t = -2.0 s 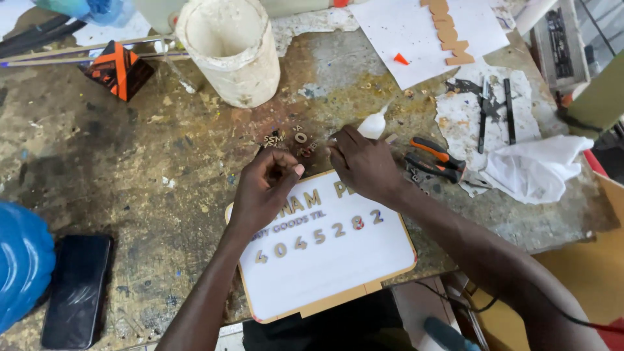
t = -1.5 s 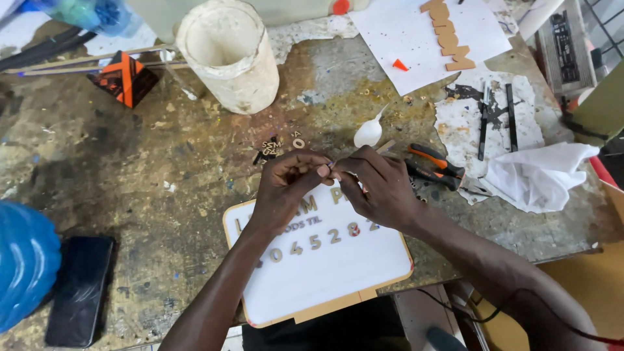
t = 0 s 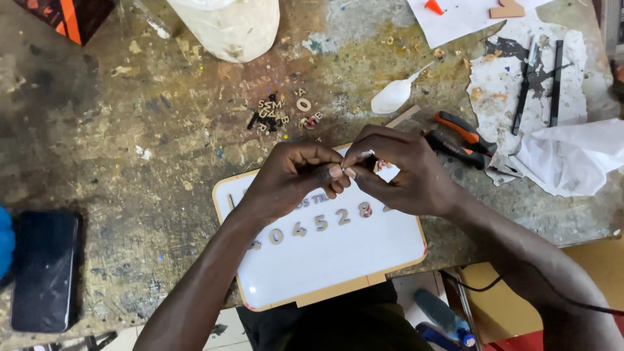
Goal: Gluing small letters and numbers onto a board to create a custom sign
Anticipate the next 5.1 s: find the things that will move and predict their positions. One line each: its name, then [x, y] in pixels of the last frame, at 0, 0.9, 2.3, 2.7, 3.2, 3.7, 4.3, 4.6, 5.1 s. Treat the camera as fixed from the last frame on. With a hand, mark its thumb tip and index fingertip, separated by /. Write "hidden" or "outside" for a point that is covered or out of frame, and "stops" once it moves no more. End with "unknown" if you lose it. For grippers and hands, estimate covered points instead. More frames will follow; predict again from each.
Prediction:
tiny blue-edged letter L: [343, 167] [344, 166] [345, 160] [327, 203] [269, 312] outside [241, 330] [237, 340] [274, 323]
left hand: [342, 171]/[348, 169] [339, 168]/[347, 164] [340, 160]/[346, 150] [325, 213]/[329, 205] [264, 332]/[270, 307] outside/[238, 350] [240, 342]/[240, 326] [240, 349]/[234, 339] [276, 330]/[272, 321]
right hand: [349, 163]/[341, 164] [354, 160]/[345, 160] [345, 163]/[347, 159] [331, 196]/[336, 196] [272, 311]/[271, 302] outside/[244, 346] outside/[251, 343] [284, 343]/[283, 327] [477, 173]/[470, 175]

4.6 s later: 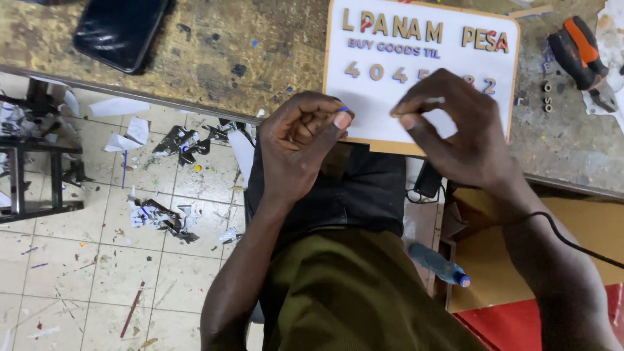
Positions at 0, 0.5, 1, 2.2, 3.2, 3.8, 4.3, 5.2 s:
tiny blue-edged letter L: [344, 110] [391, 103] [460, 42] [468, 14] outside outside [457, 2] [451, 28]
left hand: [344, 119]/[338, 111] [391, 109]/[388, 102] [438, 53]/[437, 52] [459, 18]/[471, 5] outside outside/[435, 1] [452, 6]/[447, 8] [444, 31]/[448, 21]
right hand: [404, 116]/[396, 112] [608, 57]/[598, 59] [486, 38]/[480, 34] [477, 13]/[472, 17] [488, 7]/[476, 4] [488, 13]/[477, 15] [513, 41]/[505, 41] outside

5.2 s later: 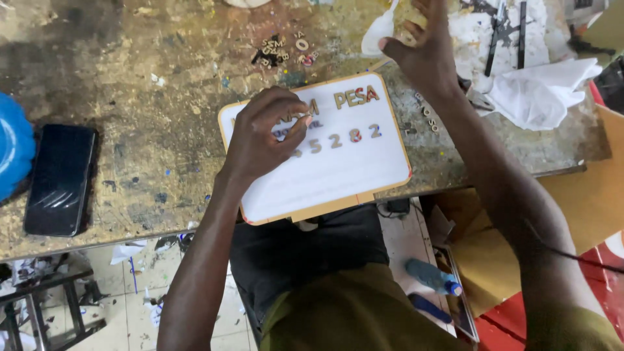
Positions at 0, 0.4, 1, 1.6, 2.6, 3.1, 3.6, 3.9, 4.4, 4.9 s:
white glue bottle with long nozzle: [378, 34] [384, 28] [387, 66] [379, 82] [377, 84] [378, 79] [397, 49] [388, 53] [380, 35] [380, 35]
tiny blue-edged letter L: [310, 114] [309, 111] [320, 104] [320, 107] [320, 111] [320, 111] [322, 105] [328, 106] [331, 111] [332, 101]
left hand: [307, 117]/[304, 111] [309, 113]/[307, 107] [316, 104]/[313, 101] [317, 113]/[314, 113] [318, 114]/[312, 114] [317, 113]/[313, 114] [321, 106]/[320, 106] [326, 109]/[327, 102] [329, 113]/[329, 108] [327, 105]/[327, 105]
right hand: [382, 41]/outside [367, 38]/outside [379, 60]/[380, 72] [366, 76]/[373, 79] [364, 78]/[368, 79] [364, 74]/[363, 75] [392, 42]/[392, 48] [378, 56]/[382, 38] [395, 44]/[390, 5] [342, 101]/[340, 101]

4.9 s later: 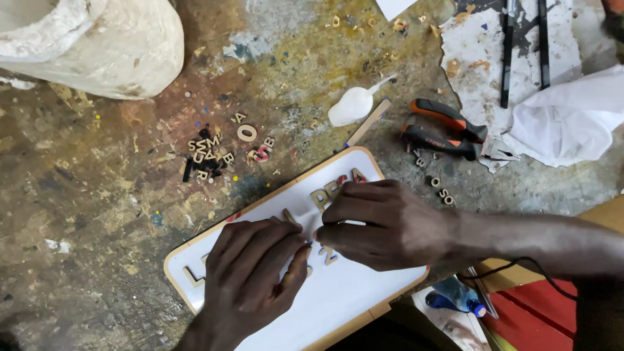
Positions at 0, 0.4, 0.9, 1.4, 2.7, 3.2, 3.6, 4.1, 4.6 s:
left hand: [305, 246]/[304, 240] [310, 249]/[306, 244] [284, 233]/[290, 231] [292, 227]/[291, 228] [300, 229]/[295, 227] [300, 229]/[296, 227] [298, 228]/[295, 226] [297, 231]/[296, 227] [296, 233]/[293, 227]
right hand: [326, 243]/[321, 235] [325, 247]/[321, 239] [315, 240]/[318, 232] [313, 240]/[318, 234] [317, 242]/[311, 232] [314, 240]/[320, 234] [319, 239]/[318, 241] stops

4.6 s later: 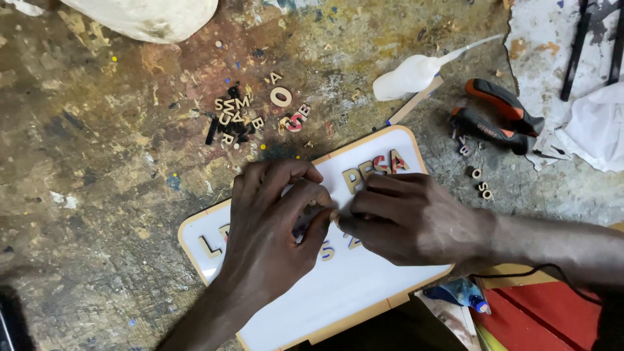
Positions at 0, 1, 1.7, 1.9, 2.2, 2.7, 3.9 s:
white glue bottle with long nozzle: [408, 77] [408, 77] [408, 77] [408, 77] [401, 83] [405, 94] [400, 94]
left hand: [324, 211]/[324, 205] [291, 215]/[287, 213] [217, 190]/[229, 176] [217, 180]/[220, 166] [242, 176]/[236, 157] [224, 184]/[224, 171] [183, 157]/[184, 142]
right hand: [351, 217]/[346, 225] [377, 199]/[367, 195] [481, 48]/[520, 5] [413, 98]/[462, 2] [395, 105]/[412, 47] [403, 110]/[415, 60] [400, 119]/[414, 42]

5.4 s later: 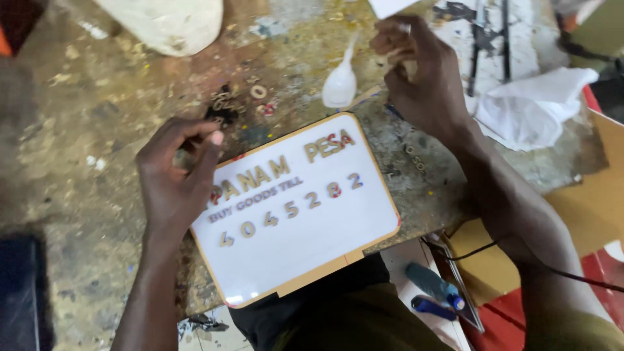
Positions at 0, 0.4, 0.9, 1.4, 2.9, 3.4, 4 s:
orange and black pliers: [434, 121] [434, 121] [434, 121] hidden [436, 104] [466, 113] [469, 107]
left hand: [216, 134]/[217, 133] [217, 137]/[221, 131] [212, 135]/[215, 130] [206, 135]/[209, 128] [348, 160]/[355, 145] [380, 138]/[384, 128] [380, 133]/[381, 131]
right hand: [402, 73]/[382, 28] [415, 52]/[403, 25] [403, 51]/[394, 44] [377, 54]/[404, 77] [395, 128]/[377, 92] [419, 80]/[405, 59] [426, 58]/[413, 47]

